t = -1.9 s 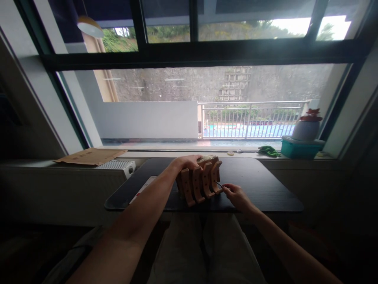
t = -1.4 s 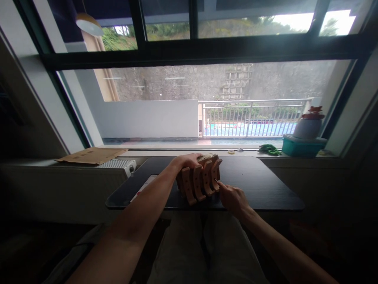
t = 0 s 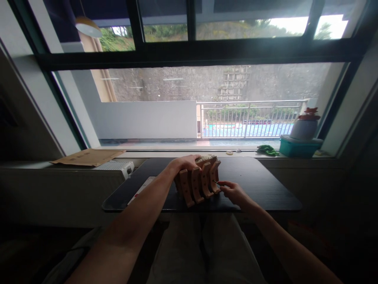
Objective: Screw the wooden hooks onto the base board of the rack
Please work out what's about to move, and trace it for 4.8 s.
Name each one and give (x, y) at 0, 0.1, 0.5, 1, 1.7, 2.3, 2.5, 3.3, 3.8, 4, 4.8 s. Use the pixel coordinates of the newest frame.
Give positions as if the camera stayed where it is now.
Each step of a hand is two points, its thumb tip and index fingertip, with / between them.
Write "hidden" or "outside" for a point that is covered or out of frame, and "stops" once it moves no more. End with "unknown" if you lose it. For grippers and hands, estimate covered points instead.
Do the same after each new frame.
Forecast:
dark-handled screwdriver: (221, 186) (222, 187) (219, 185) (224, 192) (226, 190) (227, 195) (227, 193) (225, 184) (223, 188) stops
right hand: (217, 189)/(218, 185) (216, 190)/(217, 185) (214, 194)/(215, 188) (224, 191)/(225, 191) (228, 194)/(225, 189) (226, 198)/(223, 190) (226, 195)/(222, 188) (227, 187)/(222, 182) (231, 195)/(222, 188) (225, 190)/(224, 186) (221, 192)/(221, 188)

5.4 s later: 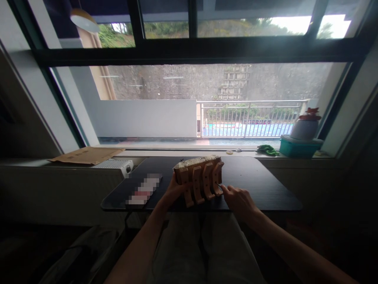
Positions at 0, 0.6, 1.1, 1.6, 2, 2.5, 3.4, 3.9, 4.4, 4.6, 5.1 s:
left hand: (189, 177)/(188, 173) (190, 181)/(183, 170) (191, 183)/(173, 160) (216, 166)/(215, 161) (214, 164)/(213, 160) (213, 166)/(213, 161) (212, 166)/(212, 160) (212, 166)/(212, 160) (212, 166)/(212, 160) (212, 166)/(212, 161) (216, 167)/(215, 162)
right hand: (222, 196)/(222, 190) (227, 192)/(227, 188) (230, 192)/(228, 190) (228, 194)/(225, 190) (228, 194)/(225, 189) (224, 194)/(222, 189) (220, 191)/(221, 188) (217, 195)/(217, 189) (220, 188)/(221, 186) (224, 189)/(221, 184) (233, 198)/(223, 192)

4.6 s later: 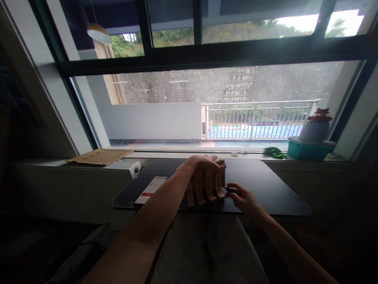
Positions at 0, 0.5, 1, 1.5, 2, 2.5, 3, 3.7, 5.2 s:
dark-handled screwdriver: (229, 189) (228, 191) (231, 191) (228, 192) (232, 193) (232, 190) (229, 193) (236, 193) (229, 189)
right hand: (228, 191)/(226, 186) (237, 201)/(227, 195) (231, 194)/(232, 189) (231, 198)/(228, 193) (233, 196)/(230, 188) (230, 194)/(232, 193) (235, 200)/(228, 195) (238, 196)/(233, 189) (236, 194)/(228, 191)

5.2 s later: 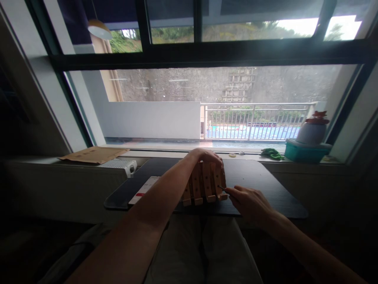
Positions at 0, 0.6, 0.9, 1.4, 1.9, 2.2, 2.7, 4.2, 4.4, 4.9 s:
wooden hook rack: (204, 182) (205, 182) (205, 182) (205, 181) (206, 192) (206, 192) hidden (205, 191) stops
dark-handled screwdriver: (226, 190) (228, 186) (225, 186) (230, 186) (228, 200) stops
right hand: (233, 196)/(225, 192) (230, 186)/(227, 187) (231, 191)/(225, 190) (230, 184)/(228, 186) (237, 207)/(227, 202) (233, 207)/(226, 201) (232, 206)/(225, 198) (230, 202)/(225, 199) (231, 206)/(222, 201) (227, 200)/(223, 194)

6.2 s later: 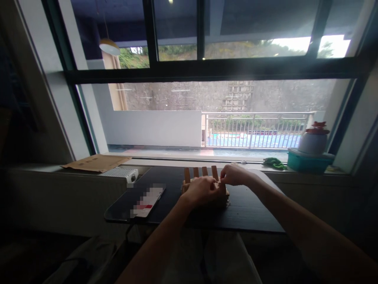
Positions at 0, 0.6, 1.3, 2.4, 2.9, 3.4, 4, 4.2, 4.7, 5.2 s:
wooden hook rack: (207, 191) (209, 200) (211, 202) (213, 206) (214, 208) (214, 211) (210, 196) (211, 194) (209, 189) (207, 186)
dark-handled screwdriver: (222, 178) (221, 193) (208, 192) (218, 195) (214, 199) (207, 202) (202, 185) (201, 184) (202, 182) (199, 185)
left hand: (223, 189)/(219, 182) (204, 217)/(207, 195) (199, 209)/(196, 195) (200, 212)/(202, 202) (199, 218)/(202, 208) (206, 225)/(204, 208) (208, 210)/(202, 190) (203, 202)/(199, 191) (200, 196)/(201, 189) (201, 197)/(201, 192)
right hand: (220, 184)/(221, 180) (228, 196)/(220, 202) (212, 195)/(208, 196) (220, 199)/(217, 202) (219, 203)/(219, 209) (209, 206)/(211, 206) (204, 190)/(205, 190) (205, 183)/(206, 185) (204, 180)/(201, 182) (201, 183)/(201, 187)

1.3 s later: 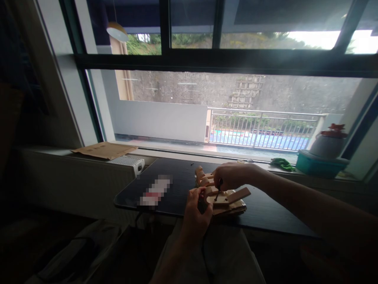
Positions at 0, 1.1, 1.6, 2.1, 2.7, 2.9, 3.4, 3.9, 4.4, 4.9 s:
wooden hook rack: (221, 197) (224, 201) (225, 203) (225, 206) (220, 192) (220, 189) (218, 184) (215, 181) (217, 184) (217, 184)
dark-handled screwdriver: (219, 187) (230, 190) (227, 195) (219, 196) (213, 179) (212, 178) (212, 177) (209, 180) (210, 175) (210, 176)
left hand: (209, 203)/(206, 189) (210, 206)/(212, 197) (210, 212)/(213, 203) (218, 220)/(215, 202) (217, 205)/(211, 184) (212, 197)/(207, 185) (209, 191)/(210, 184) (210, 192)/(209, 186) (210, 190)/(209, 185) (210, 188)/(210, 186)
right hand: (225, 190)/(219, 190) (233, 195)/(228, 198) (233, 199)/(231, 205) (221, 201)/(223, 201) (215, 184)/(216, 184) (216, 177)/(217, 180) (215, 175)/(211, 176) (211, 178)/(211, 181) (212, 174)/(213, 177) (217, 173)/(217, 175)

